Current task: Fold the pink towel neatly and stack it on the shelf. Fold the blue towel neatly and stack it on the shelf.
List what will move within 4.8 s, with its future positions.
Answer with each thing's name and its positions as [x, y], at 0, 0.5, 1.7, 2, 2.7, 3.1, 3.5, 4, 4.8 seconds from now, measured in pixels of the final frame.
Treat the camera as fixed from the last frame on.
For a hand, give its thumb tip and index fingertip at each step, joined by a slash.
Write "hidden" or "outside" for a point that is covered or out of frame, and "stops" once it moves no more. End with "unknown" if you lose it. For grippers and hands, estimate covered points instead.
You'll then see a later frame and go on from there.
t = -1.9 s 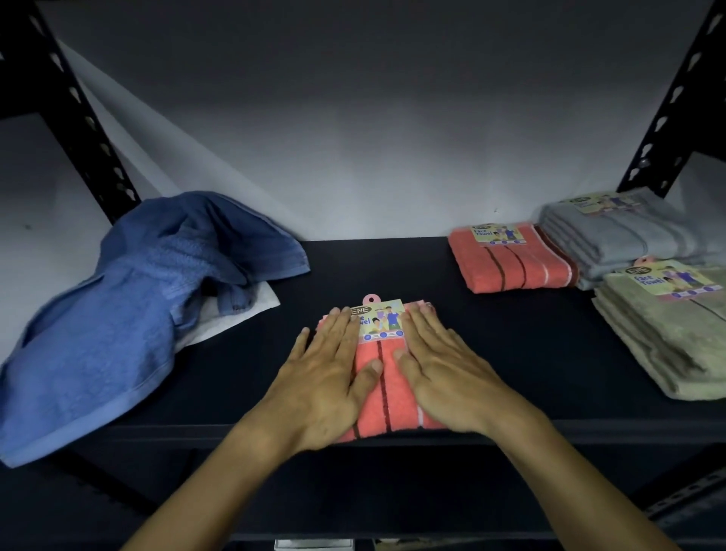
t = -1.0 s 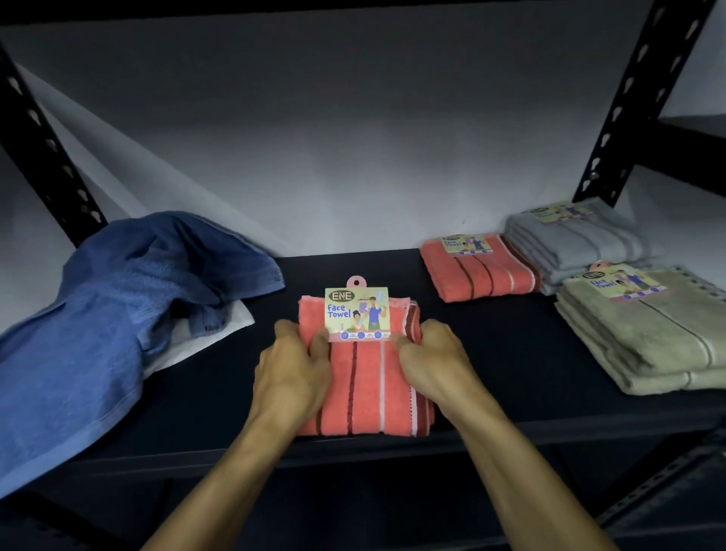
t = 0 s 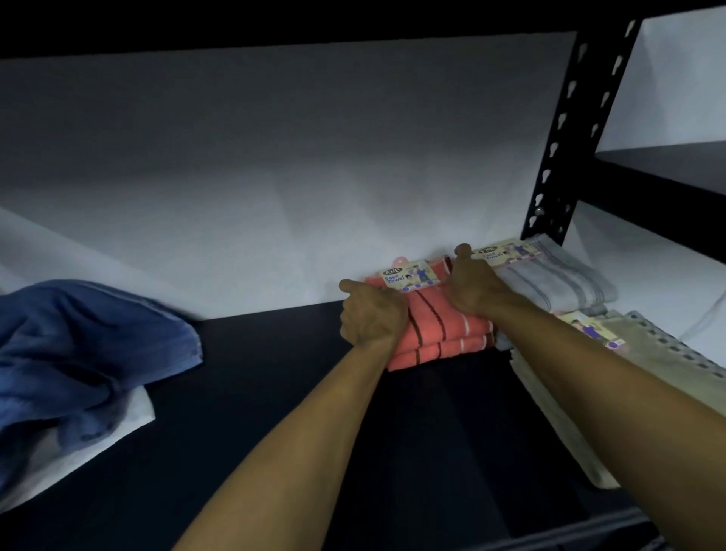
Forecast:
blue face towel: [28, 392] [28, 392] outside outside [43, 359] [152, 466] [265, 422] [273, 374] [257, 364]
left hand: [385, 290]/[357, 291] [408, 311]/[397, 276] outside outside outside [109, 389]/[118, 400] [37, 306]/[170, 325] [151, 295]/[181, 279] [156, 283]/[187, 271]
right hand: [443, 277]/[457, 254] [423, 298]/[420, 277] [36, 413]/outside [4, 353]/outside [96, 283]/[103, 284] [172, 366]/[134, 352] [225, 242]/[208, 251] [272, 170]/[277, 182] [249, 249]/[252, 257]

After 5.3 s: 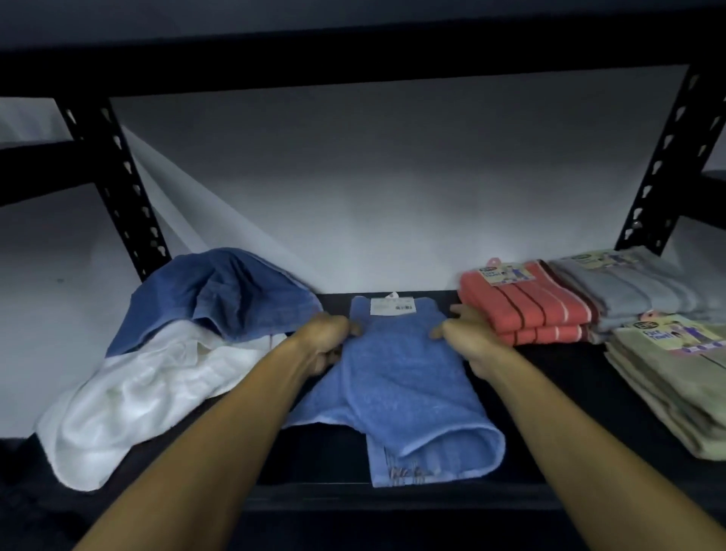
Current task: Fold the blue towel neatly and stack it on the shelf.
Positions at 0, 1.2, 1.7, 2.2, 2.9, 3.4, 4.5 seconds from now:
blue face towel: [403, 386] [406, 381] [397, 384] [411, 384] [408, 387] [422, 380] [420, 384]
left hand: [360, 336]/[358, 334] [364, 476]/[361, 464] [362, 477]/[362, 473] [362, 490]/[362, 469] [351, 463]/[357, 436] [338, 429]/[346, 395] [341, 433]/[350, 401]
right hand: [432, 334]/[445, 311] [528, 386]/[534, 342] [443, 361]/[427, 362] [468, 388]/[435, 369] [443, 327]/[433, 327] [378, 453]/[374, 441] [368, 470]/[351, 454]

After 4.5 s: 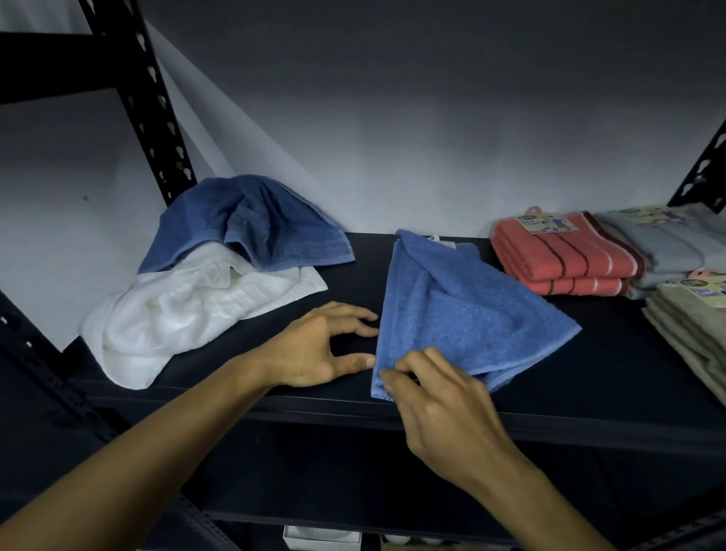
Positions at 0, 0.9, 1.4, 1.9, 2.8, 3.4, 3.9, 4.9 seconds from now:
blue face towel: [459, 318] [466, 312] [464, 314] [455, 318] [463, 311] [443, 312] [444, 316] [445, 310]
left hand: [374, 361]/[382, 333] [396, 298]/[398, 269] [393, 300]/[392, 274] [398, 322]/[395, 297] [387, 404]/[403, 389] [391, 397]/[393, 382] [389, 399]/[390, 380] [492, 341]/[485, 340]
right hand: [402, 393]/[385, 379] [423, 386]/[396, 374] [428, 410]/[401, 380] [570, 312]/[576, 301] [554, 233]/[553, 228] [404, 366]/[395, 355] [420, 399]/[403, 374] [518, 375]/[521, 363]

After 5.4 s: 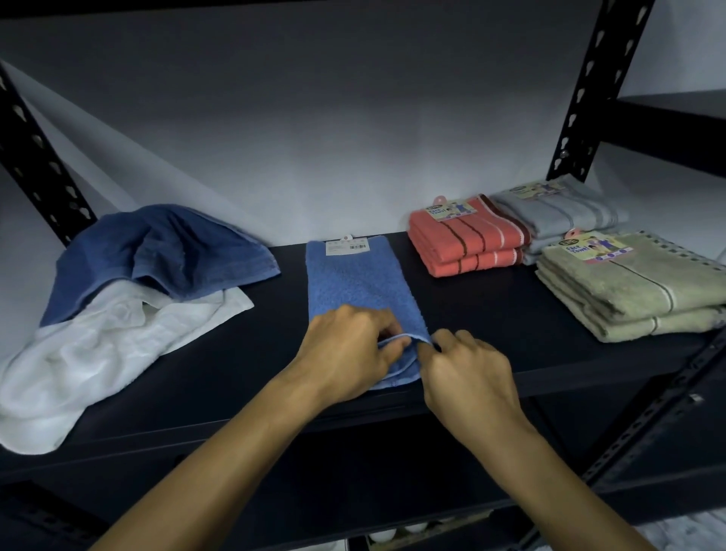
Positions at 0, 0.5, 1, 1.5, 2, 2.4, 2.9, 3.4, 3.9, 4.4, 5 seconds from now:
blue face towel: [361, 301] [365, 315] [372, 319] [371, 317] [370, 310] [367, 311] [366, 314] [367, 319] [368, 300] [359, 283] [356, 279]
left hand: [412, 331]/[401, 333] [375, 240]/[371, 249] [374, 253]/[372, 240] [375, 250]/[371, 233] [359, 373]/[348, 359] [343, 381]/[345, 375] [328, 393]/[323, 398] [347, 409]/[355, 367] [323, 302]/[323, 292] [323, 241]/[309, 250] [328, 238]/[320, 251]
right hand: [445, 397]/[437, 381] [439, 377]/[432, 367] [446, 357]/[449, 363] [447, 373]/[455, 364] [441, 369]/[443, 343] [431, 358]/[427, 341] [440, 378]/[428, 355] [412, 406]/[398, 348] [404, 298]/[398, 294] [381, 245]/[393, 250] [382, 235]/[384, 241]

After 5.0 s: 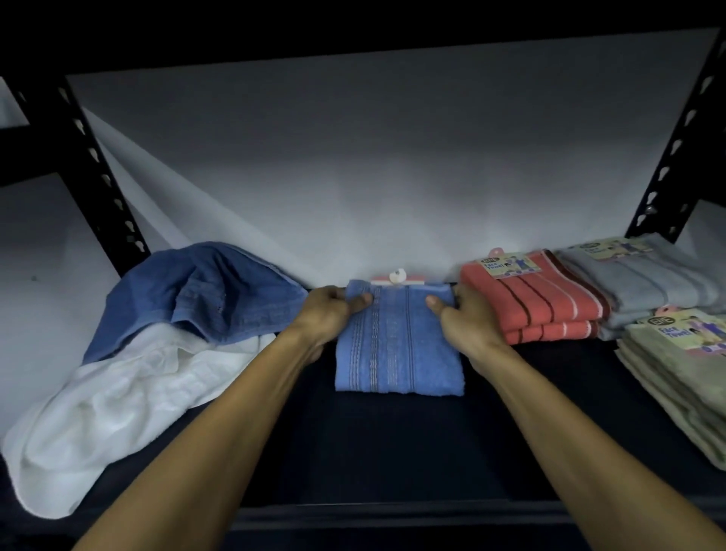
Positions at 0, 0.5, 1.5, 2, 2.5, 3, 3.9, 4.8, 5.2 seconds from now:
blue face towel: [398, 339] [407, 380] [405, 407] [392, 408] [395, 399] [413, 399] [436, 418] [590, 413] [599, 408]
left hand: [372, 293]/[362, 304] [357, 413]/[354, 390] [372, 375]/[372, 338] [361, 381]/[375, 348] [377, 433]/[364, 414] [322, 406]/[378, 363] [448, 487]/[423, 378] [603, 462]/[568, 379] [615, 455]/[575, 376]
right hand: [431, 294]/[433, 300] [474, 409]/[463, 392] [410, 380]/[405, 341] [382, 414]/[389, 385] [465, 427]/[441, 405] [367, 471]/[379, 435] [436, 486]/[440, 386] [624, 464]/[606, 386] [636, 458]/[613, 382]

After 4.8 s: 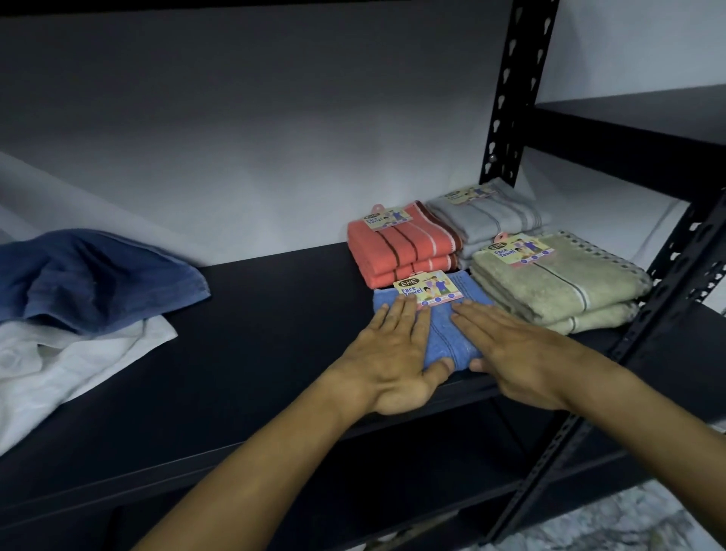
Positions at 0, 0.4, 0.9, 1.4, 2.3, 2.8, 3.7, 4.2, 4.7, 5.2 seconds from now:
blue face towel: [440, 324] [448, 319] [403, 321] stops
blue face towel: [91, 282] [91, 282] [91, 282] [90, 286] [131, 240] [281, 335] [259, 253] [259, 257] [285, 302] [280, 343]
left hand: [447, 358]/[425, 302] [456, 351]/[431, 298] [404, 334]/[394, 281] [40, 289]/[25, 279] [33, 173]/[22, 172] [177, 247]/[188, 257] [163, 190]/[170, 189] [150, 159]/[175, 162] [197, 212]/[206, 226] [212, 291]/[211, 293]
right hand: [466, 357]/[452, 301] [474, 351]/[458, 297] [450, 349]/[418, 281] [143, 309]/[140, 295] [105, 176]/[86, 149] [206, 210]/[202, 200] [118, 67]/[94, 48] [216, 154]/[221, 158] [250, 176]/[268, 187] [292, 292]/[304, 269]

